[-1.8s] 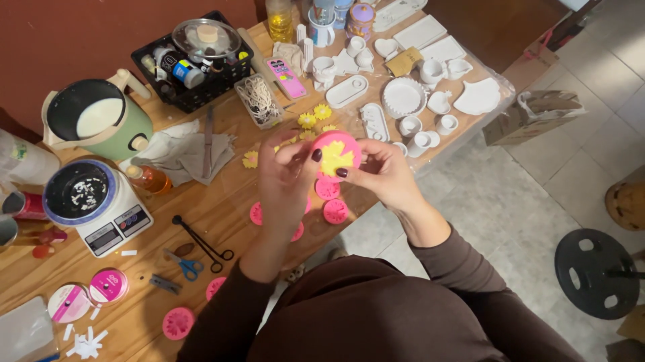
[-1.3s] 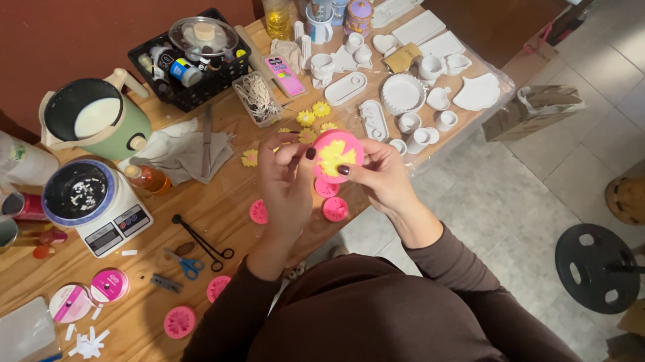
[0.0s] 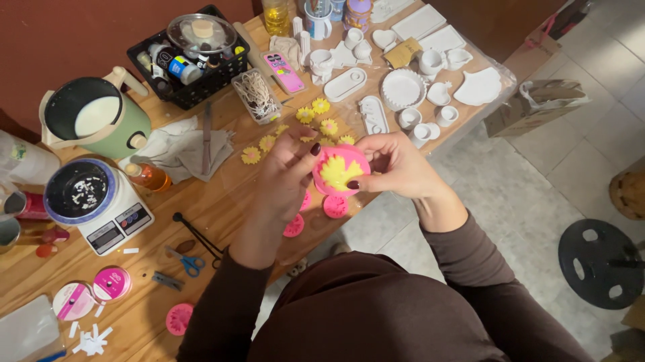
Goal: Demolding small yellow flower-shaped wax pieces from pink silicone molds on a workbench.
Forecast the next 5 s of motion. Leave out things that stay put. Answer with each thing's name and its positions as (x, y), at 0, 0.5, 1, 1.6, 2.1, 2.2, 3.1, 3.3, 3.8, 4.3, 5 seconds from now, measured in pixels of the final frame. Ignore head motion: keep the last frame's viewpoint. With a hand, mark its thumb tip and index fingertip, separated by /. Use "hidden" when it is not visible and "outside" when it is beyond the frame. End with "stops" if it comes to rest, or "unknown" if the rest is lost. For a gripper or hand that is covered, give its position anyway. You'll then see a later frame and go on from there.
pink silicone flower mold: (341, 171) (342, 158) (341, 169) (323, 144) (325, 152) (324, 152) (319, 144) (320, 154) (324, 163) (328, 136) (329, 158)
yellow wax flower: (340, 173) (341, 158) (341, 169) (323, 145) (324, 153) (323, 153) (319, 144) (319, 157) (323, 163) (328, 137) (327, 159)
left hand: (316, 150)/(311, 133) (314, 150)/(298, 137) (311, 156)/(312, 143) (296, 152)/(286, 144) (304, 144)/(293, 126) (298, 143)/(290, 131) (291, 153)/(280, 140) (296, 150)/(289, 136) (298, 153)/(296, 133) (298, 146)/(289, 128) (306, 147)/(317, 130)
right hand: (357, 184)/(346, 161) (351, 166)/(347, 147) (357, 178)/(343, 155) (334, 156)/(329, 135) (337, 156)/(332, 135) (336, 158)/(329, 140) (336, 152)/(329, 132) (336, 157)/(327, 134) (341, 159)/(328, 135) (346, 147)/(340, 132) (344, 165)/(335, 147)

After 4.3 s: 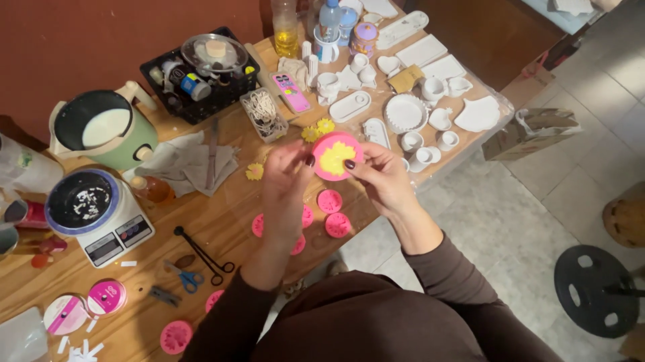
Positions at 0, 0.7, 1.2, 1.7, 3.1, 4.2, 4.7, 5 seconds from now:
pink silicone flower mold: (337, 157) (337, 178) (344, 175) (345, 174) (303, 197) (299, 228) stops
yellow wax flower: (337, 158) (335, 179) (342, 177) (343, 174) (311, 190) (304, 191) (304, 180) (304, 180)
left hand: (307, 166)/(299, 147) (315, 166)/(326, 151) (313, 156)/(305, 141) (320, 166)/(327, 154) (297, 206)/(291, 205) (291, 233)/(291, 228) (294, 212)/(271, 191) (294, 210)/(274, 183)
right hand: (353, 168)/(348, 153) (352, 185)/(343, 167) (361, 180)/(354, 162) (361, 178)/(351, 164) (312, 210)/(317, 190) (317, 194)/(318, 188) (323, 199)/(321, 193) (307, 207)/(309, 193)

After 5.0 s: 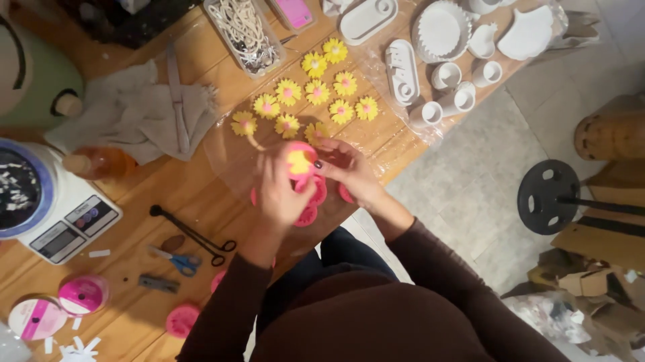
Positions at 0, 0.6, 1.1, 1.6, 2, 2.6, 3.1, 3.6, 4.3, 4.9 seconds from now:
pink silicone flower mold: (298, 160) (343, 187) (358, 205) (358, 214) (361, 223) (361, 178) (366, 201) (364, 206) (375, 191) (370, 194)
yellow wax flower: (298, 161) (345, 191) (362, 210) (362, 222) (363, 230) (363, 183) (369, 208) (364, 213) (376, 198) (367, 198)
left hand: (309, 172)/(284, 141) (325, 195)/(314, 187) (324, 208)/(329, 197) (342, 210)/(333, 166) (336, 201)/(331, 175) (332, 184)/(304, 150) (347, 194)/(326, 149) (327, 179)/(310, 147) (355, 183)/(337, 135) (342, 176)/(330, 142)
right hand: (323, 164)/(324, 144) (348, 188)/(344, 164) (367, 208)/(349, 178) (354, 209)/(357, 173) (362, 217)/(359, 181) (357, 182)/(357, 153) (361, 204)/(357, 171) (364, 216)/(356, 181) (373, 176)/(373, 149) (376, 180)/(371, 151)

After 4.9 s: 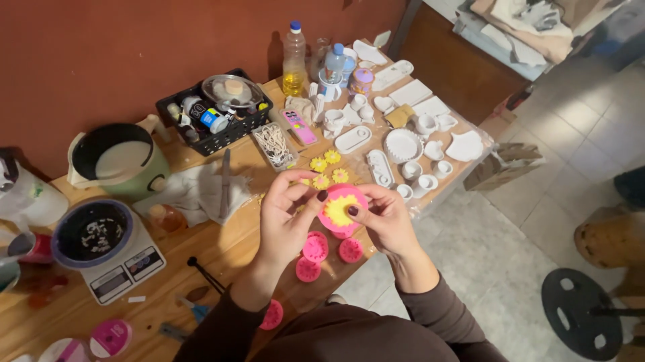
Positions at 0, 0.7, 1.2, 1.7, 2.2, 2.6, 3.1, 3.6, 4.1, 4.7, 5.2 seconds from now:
pink silicone flower mold: (343, 208) (337, 207) (334, 200) (332, 207) (330, 204) (336, 215) (336, 208) (332, 215) (322, 216) (330, 210) (330, 213)
yellow wax flower: (341, 209) (341, 208) (334, 201) (331, 208) (330, 206) (335, 217) (335, 208) (332, 217) (322, 216) (330, 212) (330, 213)
left hand: (323, 197)/(315, 177) (321, 197)/(309, 178) (315, 195)/(306, 176) (307, 195)/(304, 181) (310, 202)/(295, 186) (321, 202)/(315, 183) (314, 204)/(311, 187) (319, 203)/(306, 185) (304, 207)/(304, 201) (320, 201)/(311, 188) (309, 201)/(324, 196)
right hand: (351, 211)/(346, 194) (340, 214)/(339, 187) (335, 209)/(332, 187) (338, 215)/(330, 195) (338, 209)/(335, 191) (343, 224)/(338, 206) (345, 213)/(335, 199) (339, 224)/(335, 205) (334, 228)/(326, 213) (339, 217)/(329, 199) (345, 211)/(333, 197)

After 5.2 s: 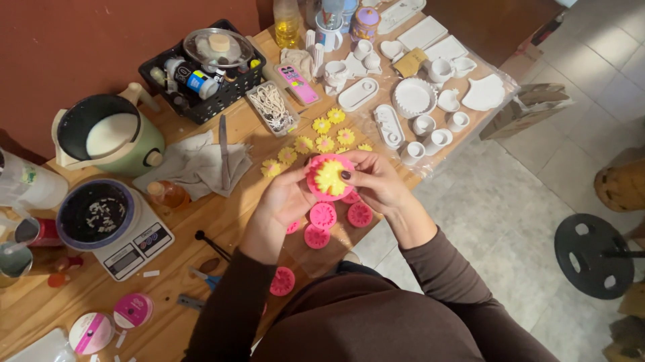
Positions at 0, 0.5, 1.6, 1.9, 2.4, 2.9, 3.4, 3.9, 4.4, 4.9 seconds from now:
pink silicone flower mold: (331, 177) (328, 169) (280, 202) (280, 201) (283, 202) (286, 201) (280, 203) (282, 206) (275, 212) (278, 213)
yellow wax flower: (331, 177) (328, 169) (286, 202) (285, 201) (288, 200) (293, 199) (298, 192) (294, 200) stops
left hand: (307, 165)/(323, 158) (300, 166)/(301, 156) (269, 204)/(269, 199) (269, 205)/(270, 197) (274, 205)/(270, 197) (277, 205)/(275, 196) (272, 208)/(260, 203) (273, 208)/(264, 205) (263, 212)/(252, 210) (265, 211)/(257, 208)
right hand: (346, 176)/(333, 160) (355, 160)/(344, 150) (278, 211)/(281, 195) (278, 211)/(278, 199) (285, 209)/(287, 197) (285, 208)/(288, 199) (299, 206)/(297, 193) (290, 208)/(291, 195) (294, 208)/(293, 195) (294, 219)/(283, 196)

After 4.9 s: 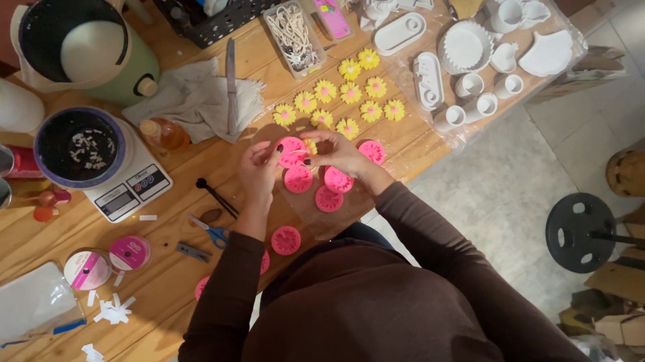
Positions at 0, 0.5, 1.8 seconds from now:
pink silicone flower mold: (291, 152) (261, 148) (279, 141)
left hand: (278, 148)/(268, 142) (256, 146)/(248, 145) (261, 136)/(264, 131)
right hand: (310, 163)/(301, 136) (316, 155)/(313, 129) (342, 158)/(342, 145)

